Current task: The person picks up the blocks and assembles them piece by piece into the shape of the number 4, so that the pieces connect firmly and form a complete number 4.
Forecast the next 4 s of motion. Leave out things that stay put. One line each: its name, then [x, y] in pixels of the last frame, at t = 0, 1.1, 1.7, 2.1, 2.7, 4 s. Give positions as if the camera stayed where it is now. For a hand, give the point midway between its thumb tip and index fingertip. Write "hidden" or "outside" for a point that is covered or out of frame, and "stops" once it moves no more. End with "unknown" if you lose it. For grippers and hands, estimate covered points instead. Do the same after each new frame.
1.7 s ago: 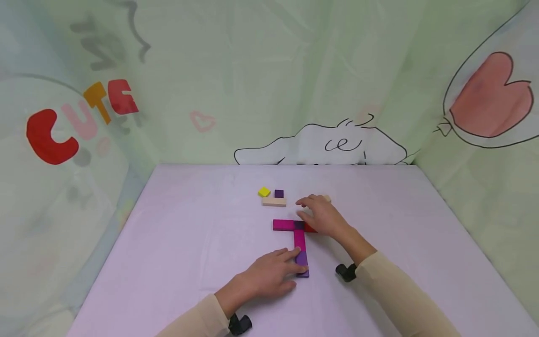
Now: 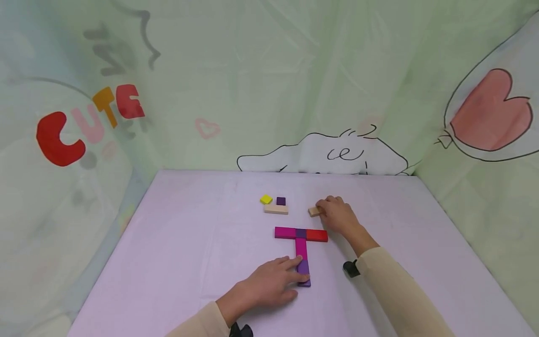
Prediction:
long natural wooden block: [317, 212] [315, 213] [304, 214] [301, 213] [299, 213] [296, 217]
right hand: [331, 211] [327, 212] [318, 215] [314, 215] [313, 213] [313, 219]

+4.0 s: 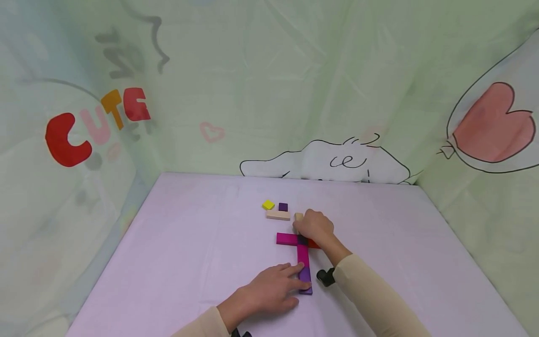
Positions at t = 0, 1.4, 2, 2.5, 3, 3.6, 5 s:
right hand: [315, 225] [315, 222] [313, 242] [314, 260] [310, 261] [310, 258] unknown

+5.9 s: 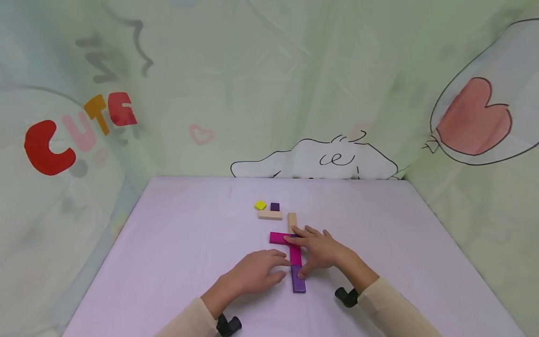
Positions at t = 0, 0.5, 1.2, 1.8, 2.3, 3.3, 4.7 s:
small yellow square block: [260, 205] [260, 205] [260, 205] [260, 205] [262, 207] [257, 207] [262, 221]
left hand: [301, 269] [280, 224] [273, 212] [272, 204] [273, 207] [268, 207] [273, 223]

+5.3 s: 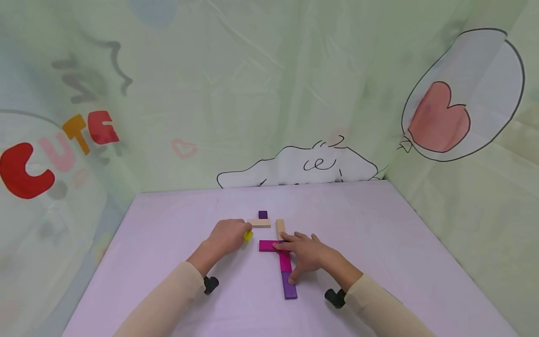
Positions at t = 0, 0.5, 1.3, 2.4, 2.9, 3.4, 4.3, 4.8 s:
left hand: [260, 235] [263, 240] [266, 243] [266, 245] [266, 244] [266, 234] [267, 224] [268, 224]

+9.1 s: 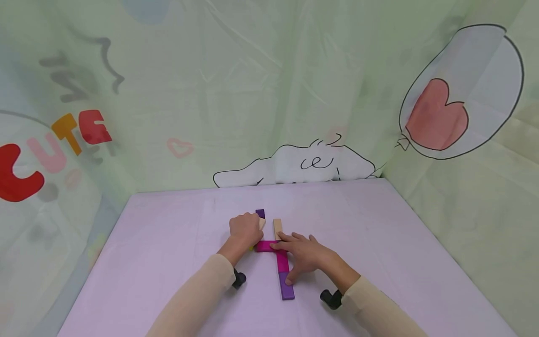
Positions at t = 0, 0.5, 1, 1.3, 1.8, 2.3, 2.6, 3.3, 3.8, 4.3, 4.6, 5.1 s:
left hand: [269, 230] [269, 230] [269, 229] [264, 228] [261, 227] [262, 221] [263, 216] [270, 212] [271, 213] [272, 213] stops

